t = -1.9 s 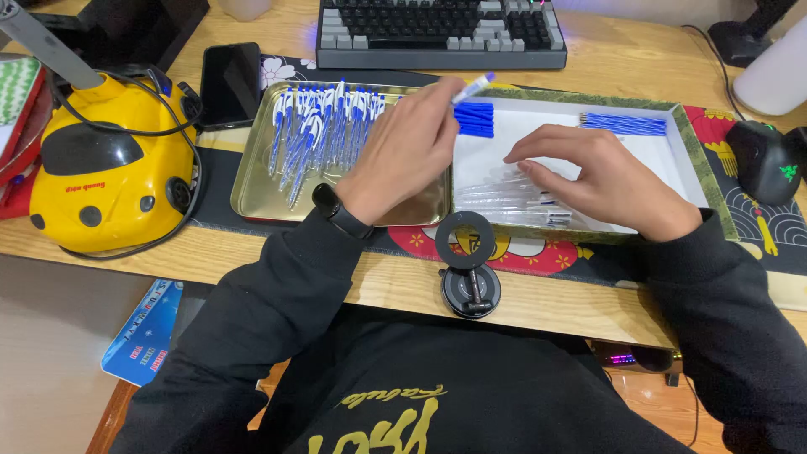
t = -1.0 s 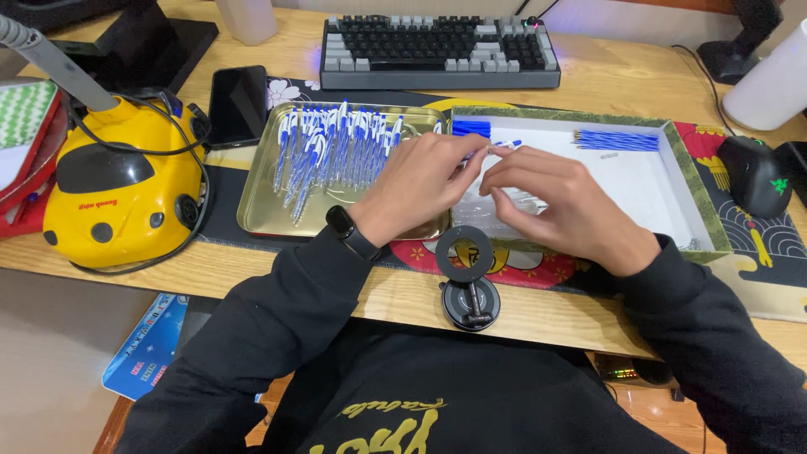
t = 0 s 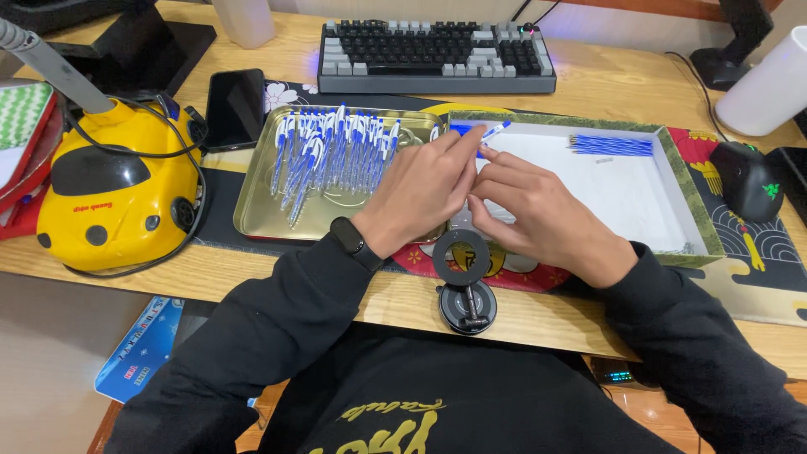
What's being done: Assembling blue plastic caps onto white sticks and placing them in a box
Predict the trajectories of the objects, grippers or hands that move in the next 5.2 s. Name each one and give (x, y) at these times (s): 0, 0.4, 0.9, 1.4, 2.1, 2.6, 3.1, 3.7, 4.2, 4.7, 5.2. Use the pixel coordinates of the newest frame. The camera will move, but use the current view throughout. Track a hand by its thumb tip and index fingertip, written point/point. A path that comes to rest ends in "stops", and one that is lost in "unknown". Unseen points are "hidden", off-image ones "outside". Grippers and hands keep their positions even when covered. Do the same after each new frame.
clear pen barrel with white clip: (488, 135) (490, 138) (500, 162) (502, 162) (504, 163) (505, 157) hidden hidden hidden (469, 147) (466, 152)
blue pen plunger cap: (506, 124) (506, 127) hidden hidden (526, 157) (522, 153) (516, 152) (539, 127) (487, 158) hidden hidden
left hand: (471, 157)/(484, 133) (470, 165)/(486, 136) (494, 172)/(511, 150) (477, 160)/(523, 124) (509, 172)/(518, 153) (509, 167)/(502, 158) (499, 165)/(517, 139) (486, 144)/(500, 139) (484, 151)/(500, 136) (485, 148)/(500, 133) (484, 156)/(470, 147)
right hand: (466, 200)/(472, 209) (495, 153)/(485, 207) (522, 136)/(519, 190) (558, 108)/(547, 156) (528, 155)/(531, 155) (529, 154)/(530, 150) (528, 144)/(526, 148) (563, 131)/(566, 126) (498, 167)/(498, 164) (472, 163)/(468, 163) (479, 165)/(492, 172)

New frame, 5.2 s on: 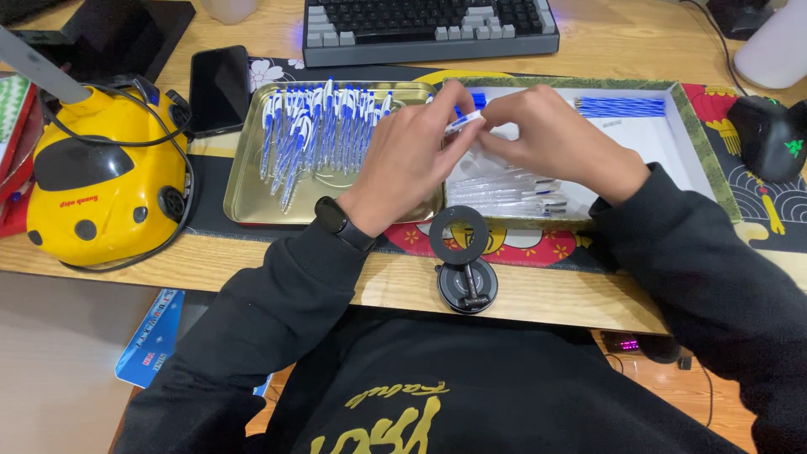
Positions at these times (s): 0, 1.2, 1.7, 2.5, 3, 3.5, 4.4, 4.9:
clear pen barrel with white clip: (462, 122) hidden hidden hidden hidden (480, 139) (494, 148) (503, 129)
thin blue ink refill: hidden (529, 104) (622, 98) (615, 104) (615, 104) (615, 104) hidden hidden
small metal spring: (612, 122) (612, 122) (612, 122) (610, 132) (668, 206) hidden hidden hidden
left hand: (480, 125)/(464, 116) (469, 129)/(483, 111) (469, 131)/(484, 119) (467, 135)/(482, 124) (476, 137)/(488, 130) (484, 146)/(496, 123) (478, 142)/(480, 157) (491, 138)/(503, 117)
right hand: (477, 135)/(491, 142) (567, 101)/(566, 100) (658, 98)/(653, 90) (620, 133)/(619, 132) (678, 205)/(675, 210) (627, 173)/(620, 172) (500, 167)/(493, 161) (611, 149)/(605, 144)

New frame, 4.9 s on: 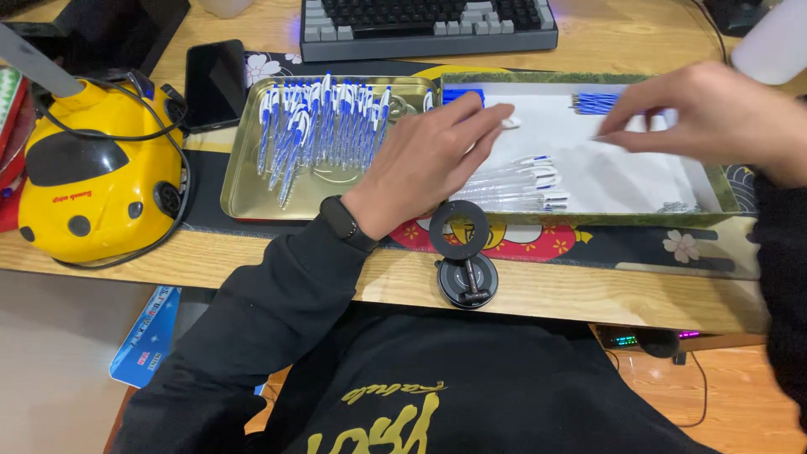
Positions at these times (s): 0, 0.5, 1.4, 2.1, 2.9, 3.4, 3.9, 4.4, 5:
clear pen barrel with white clip: (504, 124) (502, 122) (512, 155) (487, 167) (484, 174) stops
left hand: (493, 132)/(504, 111) (494, 138)/(501, 111) (477, 112)/(476, 108) (405, 120)/(393, 117) (397, 125)/(386, 123) (373, 132)/(379, 112) (379, 132)/(378, 130) (369, 126)/(374, 118) (358, 120)/(371, 127)
right hand: (611, 145)/(605, 140) (691, 194)/(676, 202) (547, 153)/(538, 144) (531, 165)/(519, 162) (525, 184)/(522, 185) (519, 166)/(503, 166) (514, 184)/(507, 185) (512, 177)/(501, 178) (509, 171)/(499, 176)

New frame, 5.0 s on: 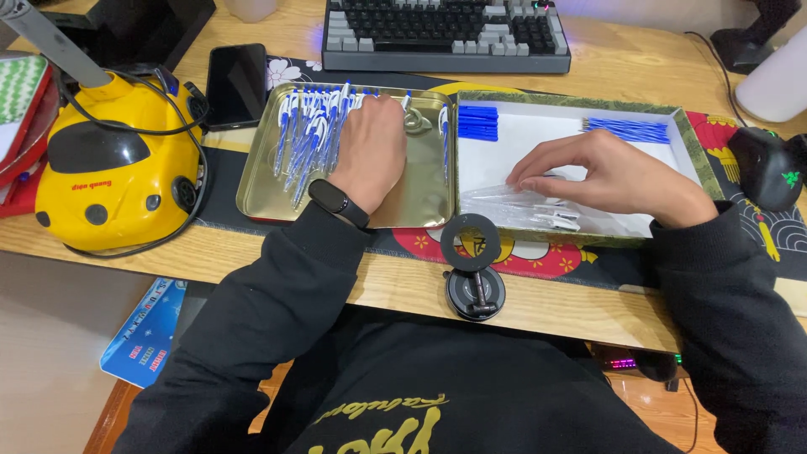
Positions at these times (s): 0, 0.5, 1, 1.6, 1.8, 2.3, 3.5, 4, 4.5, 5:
clear pen barrel with white clip: (406, 106) (418, 97) (504, 111) (511, 123) (515, 122) (510, 128) (510, 123) (512, 118) (506, 125) (505, 126)
blue pen plunger cap: (409, 92) (437, 74) (481, 90) (550, 115) (551, 115) (545, 119) (531, 113) (535, 104) (524, 118) (518, 115)
left hand: (376, 129)/(388, 136) (398, 118)/(394, 112) (482, 135)/(503, 110) (486, 134)/(516, 119) (482, 137)/(524, 115) (492, 139)/(525, 117) (468, 139)/(511, 108) (476, 140)/(513, 99) (479, 145)/(512, 111) (473, 153)/(505, 116)
right hand: (524, 188)/(513, 192) (527, 183)/(514, 190) (537, 143)/(516, 113) (541, 134)/(528, 111) (543, 130)/(528, 111) (535, 136)/(522, 118) (525, 156)/(506, 173) (530, 154)/(517, 176) (505, 167)/(495, 176) (490, 162)/(496, 188)

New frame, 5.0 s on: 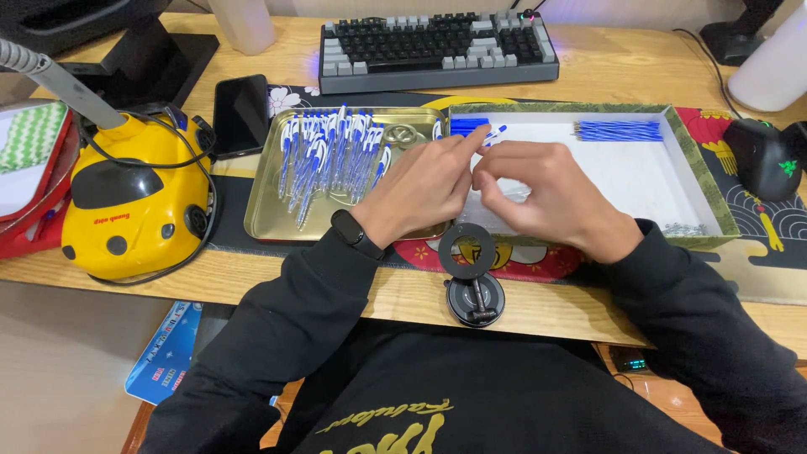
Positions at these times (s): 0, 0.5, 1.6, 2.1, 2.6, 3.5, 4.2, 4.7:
clear pen barrel with white clip: (489, 139) (500, 141) (503, 134) (494, 130) (491, 137) (483, 134) (481, 137) (480, 156)
blue pen plunger cap: (502, 127) (523, 131) (537, 117) (538, 131) (506, 167) hidden (475, 154) (475, 154)
left hand: (462, 166)/(490, 129) (479, 157)/(516, 123) (477, 149)/(515, 114) (481, 145)/(506, 120) (480, 150)/(507, 126) (476, 148)/(501, 120) (474, 151)/(486, 125) (459, 150)/(479, 147)
right hand: (476, 174)/(485, 198) (518, 114)/(527, 167) (553, 93)/(546, 123) (557, 125)/(559, 133) (524, 172)/(522, 168) (482, 149)/(492, 152) (489, 148)/(499, 153) (483, 166)/(480, 161)

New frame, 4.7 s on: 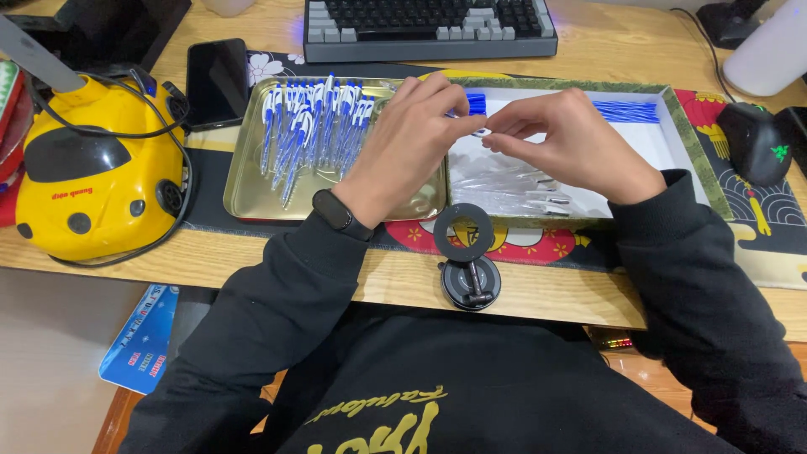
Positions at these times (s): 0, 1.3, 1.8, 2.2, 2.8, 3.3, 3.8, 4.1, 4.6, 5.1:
clear pen barrel with white clip: (480, 132) hidden hidden hidden hidden hidden hidden (490, 129) (499, 142) (502, 150)
thin blue ink refill: hidden (550, 75) (586, 107) (605, 132) (596, 120) (595, 118) (605, 116) (616, 117) hidden hidden
left hand: (458, 126)/(480, 124) (463, 113)/(497, 82) (459, 119)/(492, 90) (450, 129)/(486, 107) (452, 136)/(483, 111) (456, 134)/(484, 110) (454, 134)/(486, 110) (481, 146)/(498, 115) (479, 136)/(494, 141) (486, 126)/(487, 144)
right hand: (484, 143)/(481, 138) (597, 52)/(587, 66) (642, 83)/(630, 101) (653, 119)/(647, 121) (629, 116)/(626, 133) (608, 123)/(611, 132) (626, 123)/(626, 129) (625, 83)/(610, 100) (517, 151)/(501, 126) (517, 161)/(500, 141)

